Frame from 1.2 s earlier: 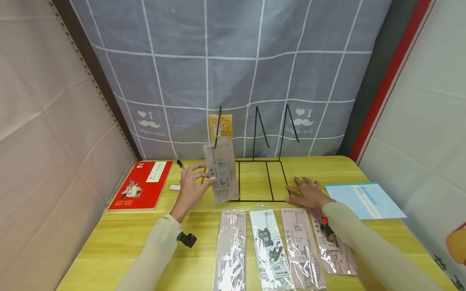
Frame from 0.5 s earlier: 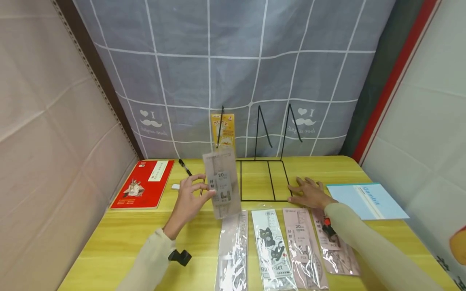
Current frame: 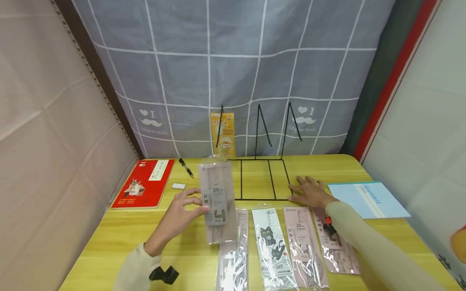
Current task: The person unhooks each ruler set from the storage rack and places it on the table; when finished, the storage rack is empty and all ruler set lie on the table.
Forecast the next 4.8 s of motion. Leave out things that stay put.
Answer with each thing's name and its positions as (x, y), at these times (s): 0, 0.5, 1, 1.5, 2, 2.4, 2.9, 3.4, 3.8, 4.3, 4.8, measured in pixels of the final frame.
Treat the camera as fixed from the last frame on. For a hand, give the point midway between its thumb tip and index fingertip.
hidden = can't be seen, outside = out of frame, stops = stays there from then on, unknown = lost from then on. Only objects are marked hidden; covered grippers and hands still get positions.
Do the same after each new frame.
pink ruler set packet: (218, 201) (198, 230) (195, 245) (196, 249) stops
left hand: (206, 211) (185, 236) (184, 249) (186, 252) (183, 252) (191, 227) (208, 178) (214, 142) (215, 140) (215, 140) (215, 147)

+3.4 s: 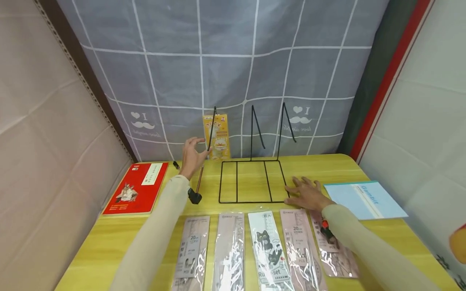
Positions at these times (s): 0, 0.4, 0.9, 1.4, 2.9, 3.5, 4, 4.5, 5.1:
yellow duck ruler set packet: (217, 137) (219, 137) (219, 139) (218, 146) (215, 180) (210, 201) (165, 233) (148, 254) (151, 258)
left hand: (208, 144) (209, 142) (209, 142) (209, 149) (204, 183) (196, 202) (151, 231) (136, 246) (143, 251)

